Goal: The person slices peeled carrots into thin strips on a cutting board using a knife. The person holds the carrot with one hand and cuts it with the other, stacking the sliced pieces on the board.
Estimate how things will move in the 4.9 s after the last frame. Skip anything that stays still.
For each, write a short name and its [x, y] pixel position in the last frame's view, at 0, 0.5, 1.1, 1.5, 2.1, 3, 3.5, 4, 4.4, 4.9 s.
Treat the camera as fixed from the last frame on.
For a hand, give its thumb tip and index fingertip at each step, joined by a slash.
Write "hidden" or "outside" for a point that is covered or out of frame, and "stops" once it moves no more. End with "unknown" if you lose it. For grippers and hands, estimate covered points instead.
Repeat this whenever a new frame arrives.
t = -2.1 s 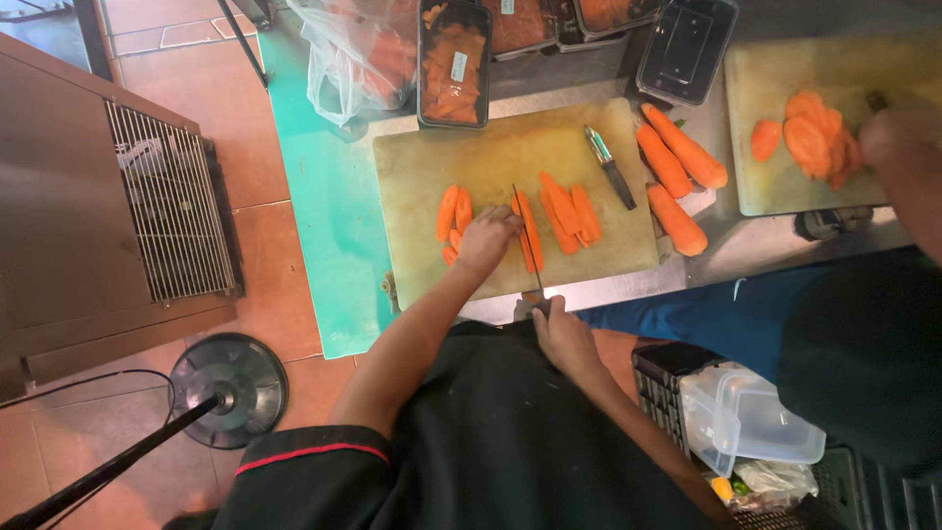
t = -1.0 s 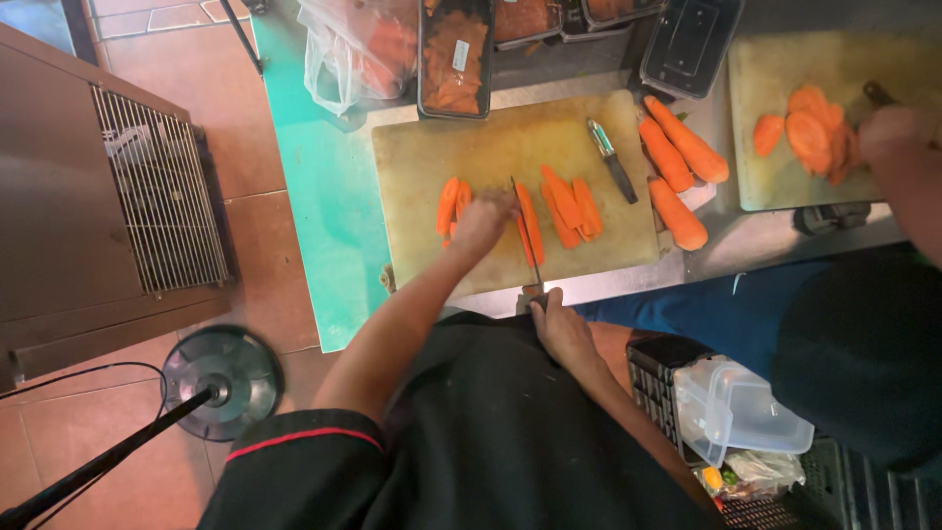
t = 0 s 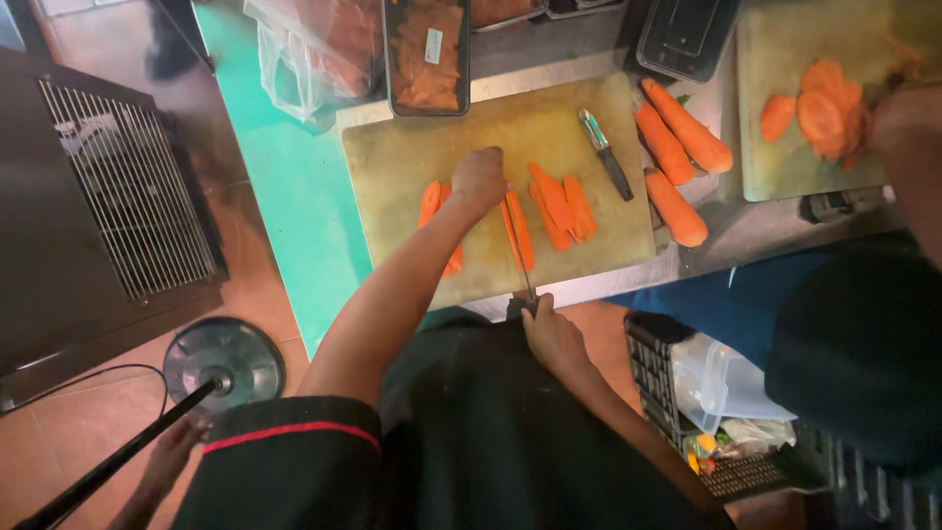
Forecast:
kitchen knife with dark handle: [523, 259] [521, 260] [530, 243] [548, 237] [541, 234] [529, 241] [527, 242] stops
left hand: [508, 185]/[495, 165] [499, 173]/[498, 168] [496, 201]/[497, 176] [494, 236]/[502, 219] [501, 248]/[503, 240] [502, 254]/[503, 248] [486, 249]/[501, 244] [503, 229]/[505, 219] stops
right hand: [525, 313]/[546, 309] [525, 312]/[543, 306] [529, 298]/[534, 305] [541, 296]/[547, 303] [539, 293]/[546, 297] [532, 296]/[540, 290] [532, 294]/[540, 292] [533, 296]/[547, 284] [532, 296]/[550, 291] [533, 299]/[552, 296]

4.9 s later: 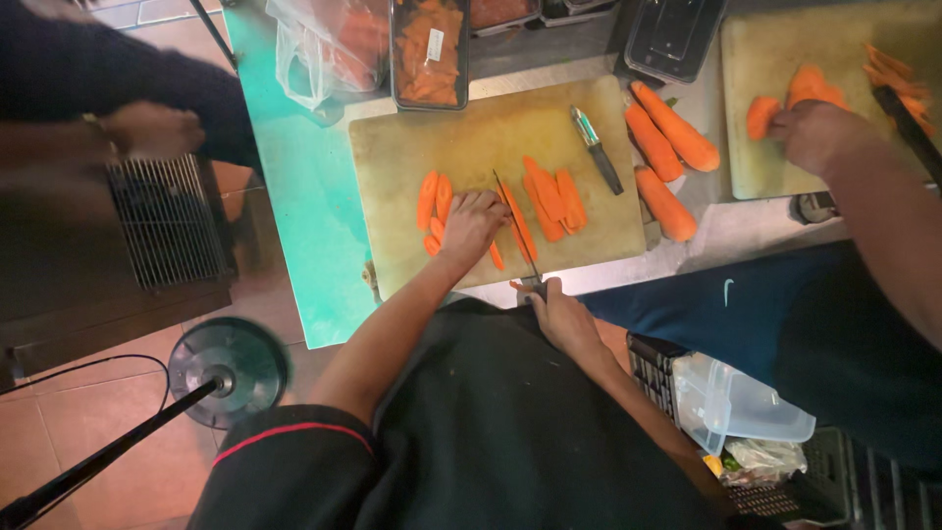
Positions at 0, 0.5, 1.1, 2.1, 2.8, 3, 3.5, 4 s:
kitchen knife with dark handle: [523, 241] [525, 243] [524, 245] [521, 245] [521, 251] [522, 251] [524, 242] [543, 236]
left hand: [507, 221]/[507, 214] [497, 202]/[497, 197] [505, 178]/[493, 155] [492, 170]/[492, 125] [497, 169]/[492, 126] [497, 173]/[491, 128] [505, 174]/[492, 124] [513, 224]/[522, 216]

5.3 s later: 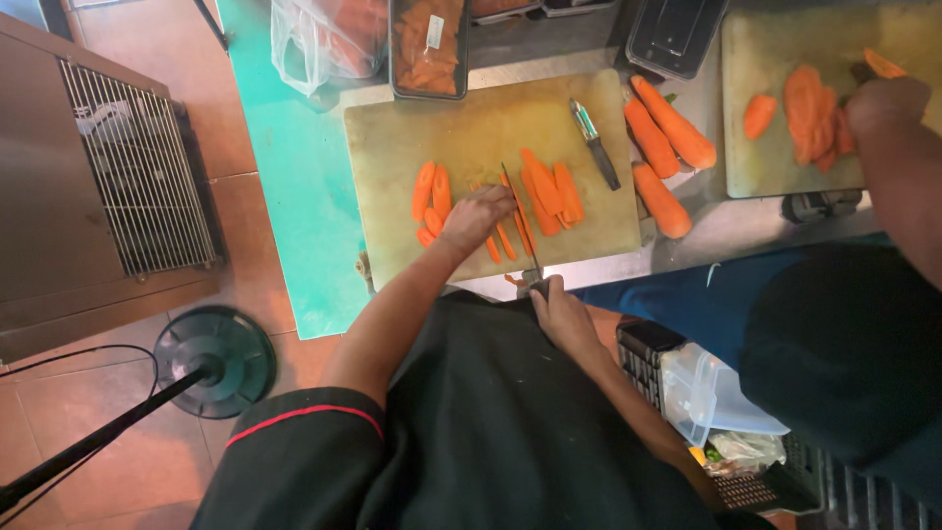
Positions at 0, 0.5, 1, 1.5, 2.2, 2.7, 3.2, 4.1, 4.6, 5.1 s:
kitchen knife with dark handle: [527, 237] [527, 237] [529, 241] [528, 245] [524, 242] [549, 229] [532, 229] [531, 234] [528, 235] [526, 239]
left hand: [502, 214]/[513, 209] [505, 215]/[511, 208] [519, 172]/[497, 144] [519, 183]/[497, 146] [516, 174]/[498, 151] [512, 219]/[512, 208] [512, 218]/[519, 204] [515, 215]/[516, 204] [512, 213]/[513, 203] [516, 171]/[496, 168]

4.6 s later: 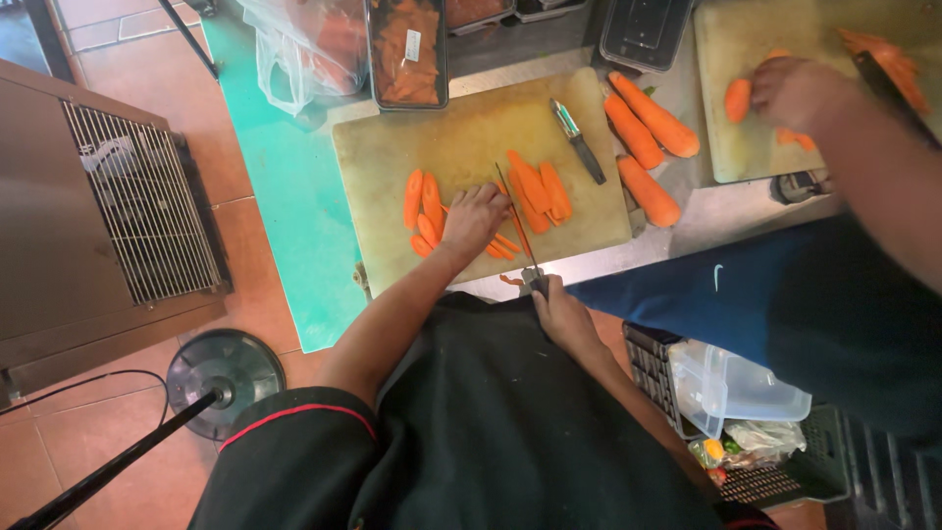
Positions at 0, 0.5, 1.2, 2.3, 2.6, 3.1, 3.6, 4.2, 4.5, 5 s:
kitchen knife with dark handle: [524, 236] [522, 239] [523, 246] [543, 223] [531, 231] [527, 229] [495, 241] stops
long carrot slice: [518, 227] [515, 223] [515, 228] [489, 239] [492, 236] [490, 212] stops
long carrot slice: [431, 200] [431, 200] [431, 200] [431, 200] [431, 200] [433, 185] [435, 201] [458, 211] [467, 212] [480, 236]
left hand: [507, 215]/[507, 205] [507, 174]/[487, 173] [511, 184]/[483, 150] [485, 218]/[485, 221] [473, 250]/[490, 223] [464, 227]/[464, 199] [443, 226]/[431, 212] [418, 217]/[420, 214] [455, 218]/[456, 198] [464, 225]/[469, 219]

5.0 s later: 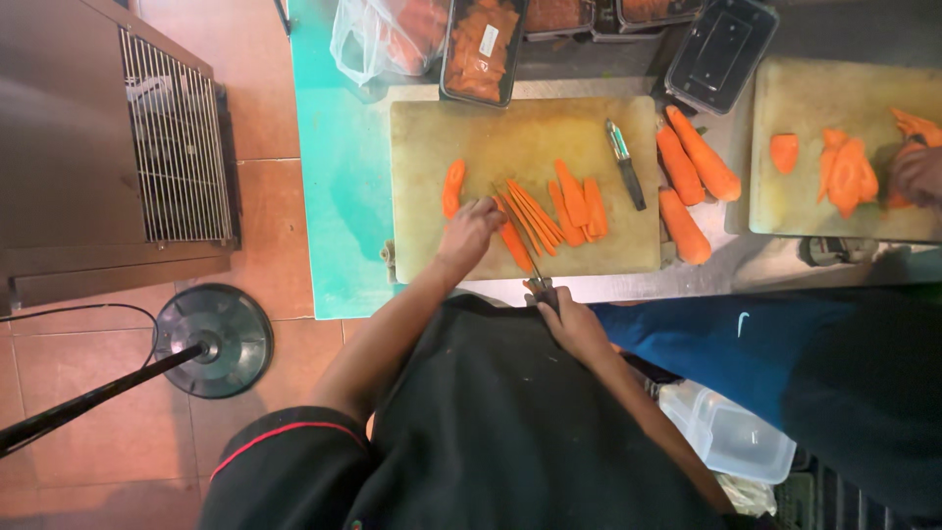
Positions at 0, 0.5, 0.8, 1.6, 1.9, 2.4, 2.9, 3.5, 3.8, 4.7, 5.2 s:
left hand: [498, 226]/[504, 220] [494, 224]/[499, 223] [498, 187]/[481, 182] [502, 197]/[485, 179] [499, 228]/[499, 208] [495, 216]/[496, 211] [494, 214]/[494, 208] [494, 196]/[487, 197] [499, 194]/[477, 192] [492, 215]/[486, 199] [496, 223]/[498, 218]

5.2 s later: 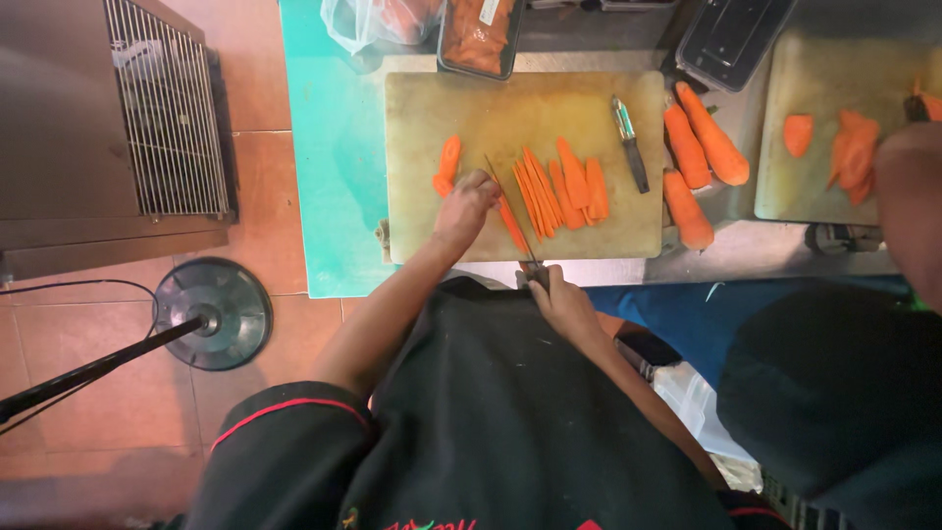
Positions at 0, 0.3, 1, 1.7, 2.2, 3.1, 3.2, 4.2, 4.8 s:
left hand: [494, 203]/[496, 198] [494, 202]/[496, 196] [496, 182]/[486, 179] [507, 175]/[488, 168] [503, 208]/[495, 183] [497, 198]/[502, 195] [498, 197]/[503, 195] [505, 179]/[487, 166] [494, 217]/[496, 196]

